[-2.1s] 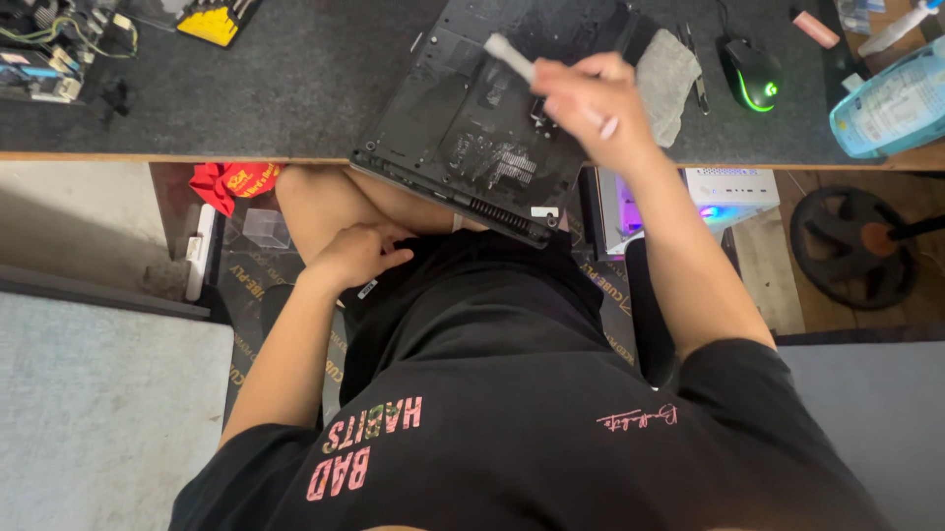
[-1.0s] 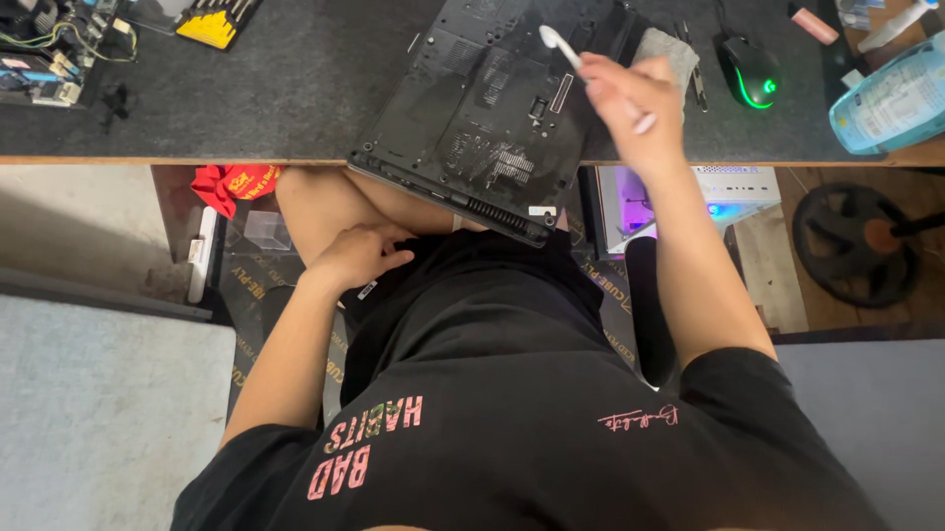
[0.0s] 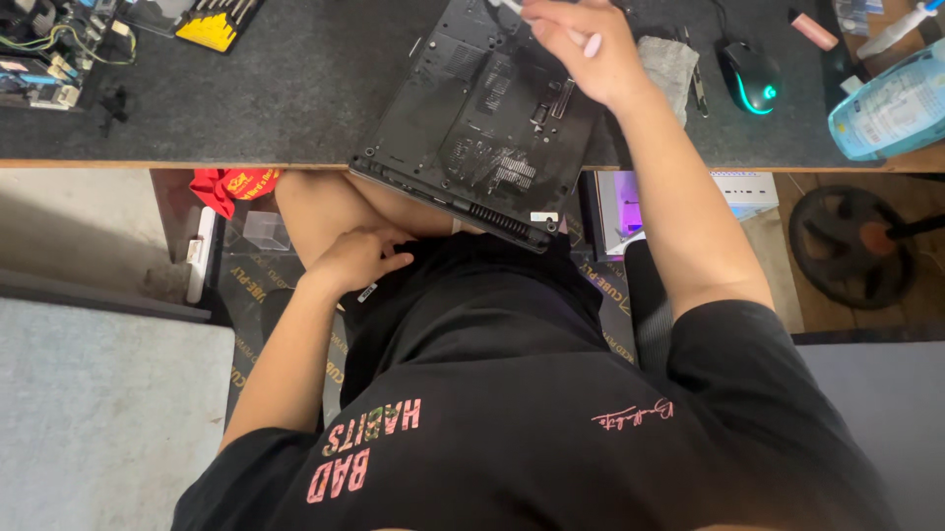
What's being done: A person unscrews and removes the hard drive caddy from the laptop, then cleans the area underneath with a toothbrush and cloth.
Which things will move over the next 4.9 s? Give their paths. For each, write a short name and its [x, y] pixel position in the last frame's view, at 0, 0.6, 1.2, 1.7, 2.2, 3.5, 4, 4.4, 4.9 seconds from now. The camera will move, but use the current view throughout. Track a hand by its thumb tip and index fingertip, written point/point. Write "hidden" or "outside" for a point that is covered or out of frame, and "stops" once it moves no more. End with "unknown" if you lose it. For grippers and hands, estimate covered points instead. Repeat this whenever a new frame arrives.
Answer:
white and pink toothbrush: [543, 22] [573, 37] [542, 66] [502, 113] [504, 54] hidden outside [575, 27] [621, 38]
left hand: [409, 256]/[413, 243] [417, 224]/[418, 210] [417, 228]/[415, 214] [417, 231]/[415, 219] [416, 236]/[415, 228] [417, 248]/[414, 232] stops
right hand: [546, 19]/[548, 24] [566, 41]/[572, 35] [563, 77]/[554, 56] [522, 122]/[524, 111] [514, 57]/[512, 75] outside/[533, 2] outside/[580, 18] [593, 35]/[577, 36] [639, 46]/[620, 47]

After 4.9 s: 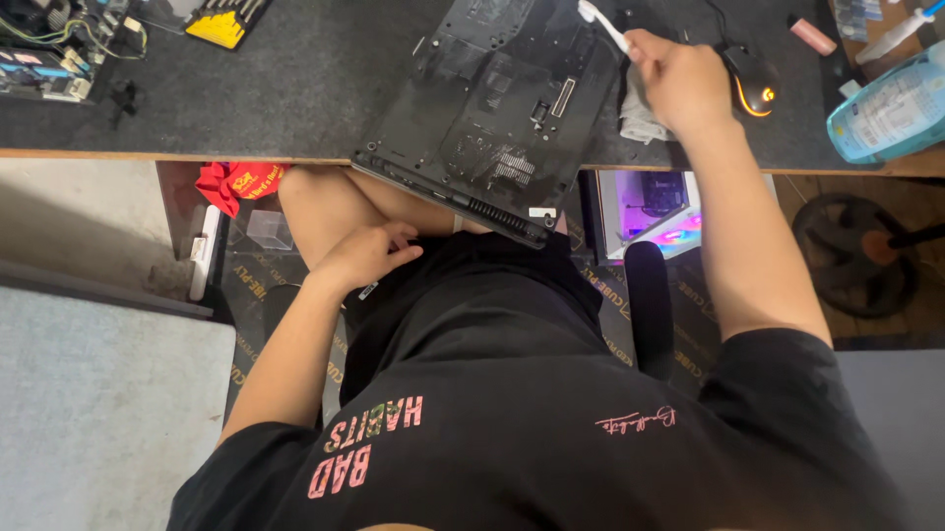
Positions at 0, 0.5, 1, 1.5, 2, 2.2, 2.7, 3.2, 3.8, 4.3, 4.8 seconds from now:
white and pink toothbrush: [620, 40] [605, 36] [611, 26] [610, 16] [613, 9] [598, 21] outside [628, 19] [618, 76] [637, 13] [618, 10]
right hand: [638, 48]/[619, 49] [619, 43]/[612, 32] [644, 28]/[615, 26] [619, 17]/[620, 10] [617, 12]/[620, 9] [612, 21]/[611, 12] [610, 9]/[610, 3] [638, 21]/[642, 14] [638, 75]/[643, 65] [647, 14]/[645, 18] [630, 13]/[627, 11]

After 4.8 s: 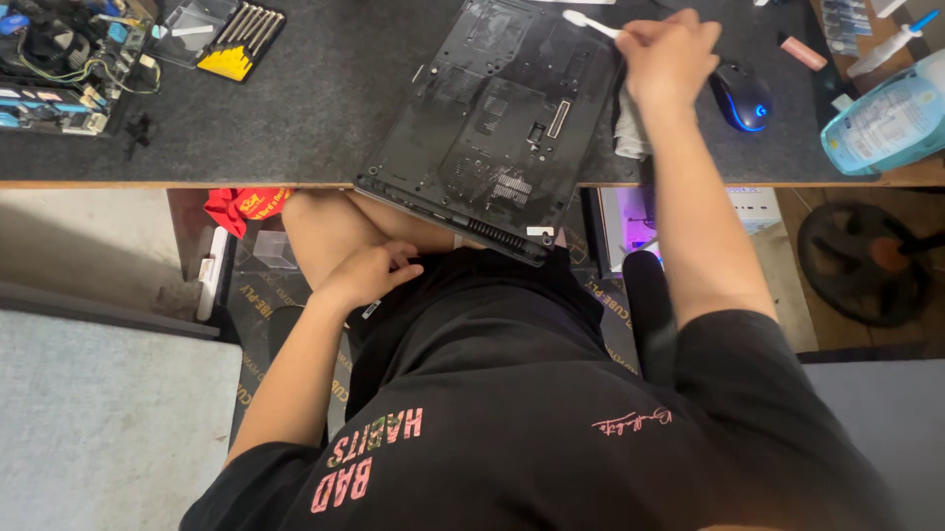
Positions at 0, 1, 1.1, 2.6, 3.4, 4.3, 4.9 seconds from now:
white and pink toothbrush: [613, 32] [543, 146] [558, 138] [559, 87] [504, 152] [536, 192] [574, 200]
right hand: [624, 35]/[621, 33] [561, 141]/[560, 133] [576, 133]/[574, 125] [564, 89]/[562, 91] [514, 155]/[515, 153] [548, 196]/[554, 187] [576, 200]/[582, 189]

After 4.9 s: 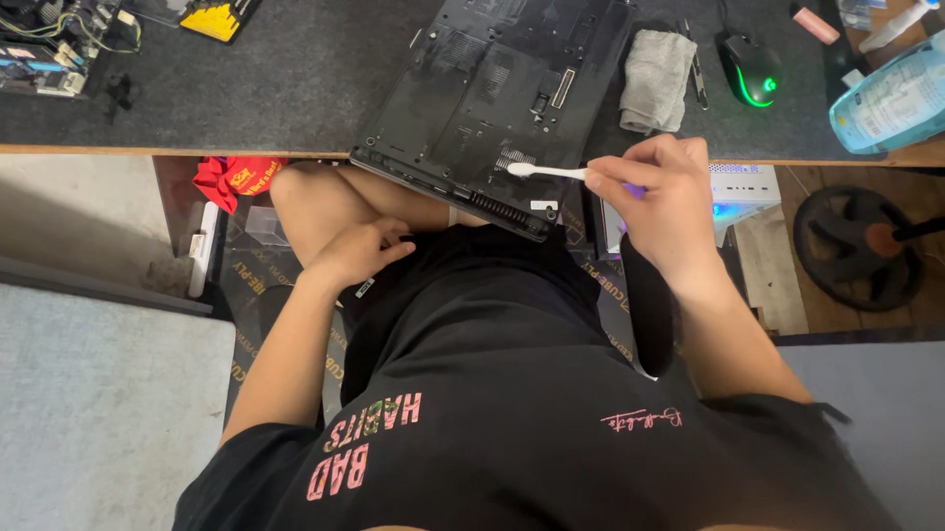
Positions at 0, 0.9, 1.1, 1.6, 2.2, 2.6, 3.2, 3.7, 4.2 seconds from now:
white and pink toothbrush: [579, 174] [586, 188] [592, 157] [589, 188] [577, 187] [597, 198] [598, 162] [585, 186] [595, 172]
right hand: [581, 174]/[588, 163] [598, 188]/[605, 179] [598, 166]/[608, 158] [599, 187]/[608, 177] [593, 187]/[599, 180] [608, 198]/[616, 190] [608, 171]/[616, 161] [600, 188]/[608, 178] [606, 170]/[613, 162]

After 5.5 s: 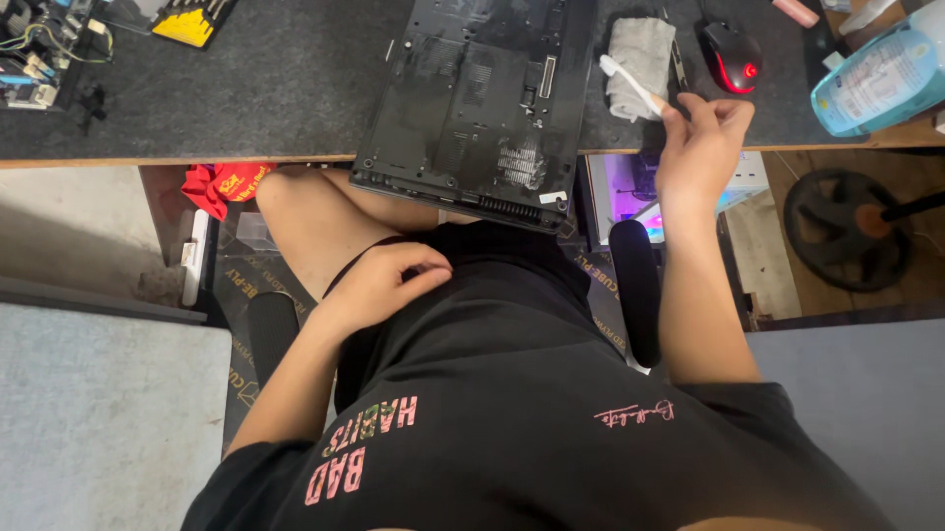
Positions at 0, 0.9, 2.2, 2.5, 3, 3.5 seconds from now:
white and pink toothbrush: [650, 97] [648, 69] [654, 76] stops
metal tweezers: [678, 62] [678, 62] [687, 15] [539, 109] [476, 132] hidden
left hand: [447, 274]/[451, 274] [443, 264]/[446, 261] stops
right hand: [676, 107]/[682, 96] [654, 73]/[661, 79] [695, 21]/[704, 28] [552, 110]/[556, 109] [480, 157]/[481, 163] [482, 88]/[497, 88]

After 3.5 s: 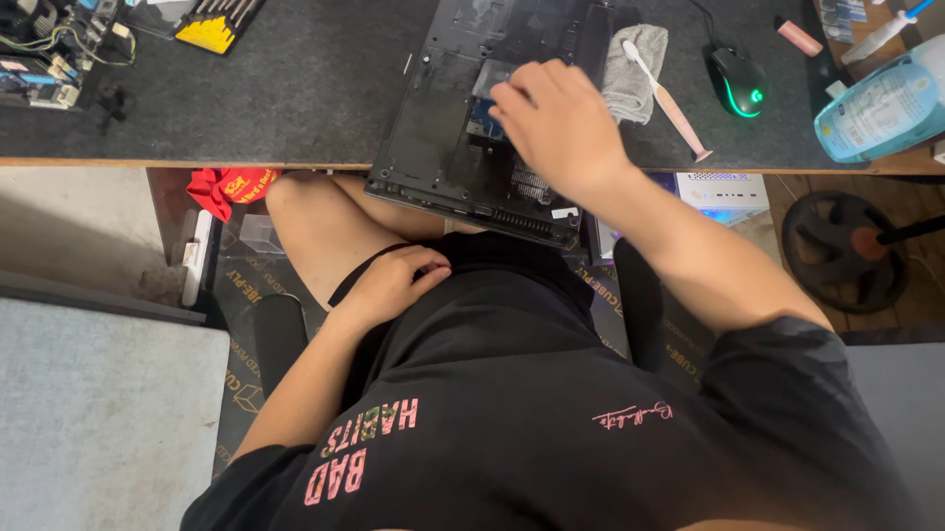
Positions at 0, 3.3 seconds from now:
black plastic laptop cover panel: [502, 83] [328, 87]
left hand: [447, 272]/[449, 269] [325, 73]/[346, 63]
right hand: [496, 103]/[510, 104] outside

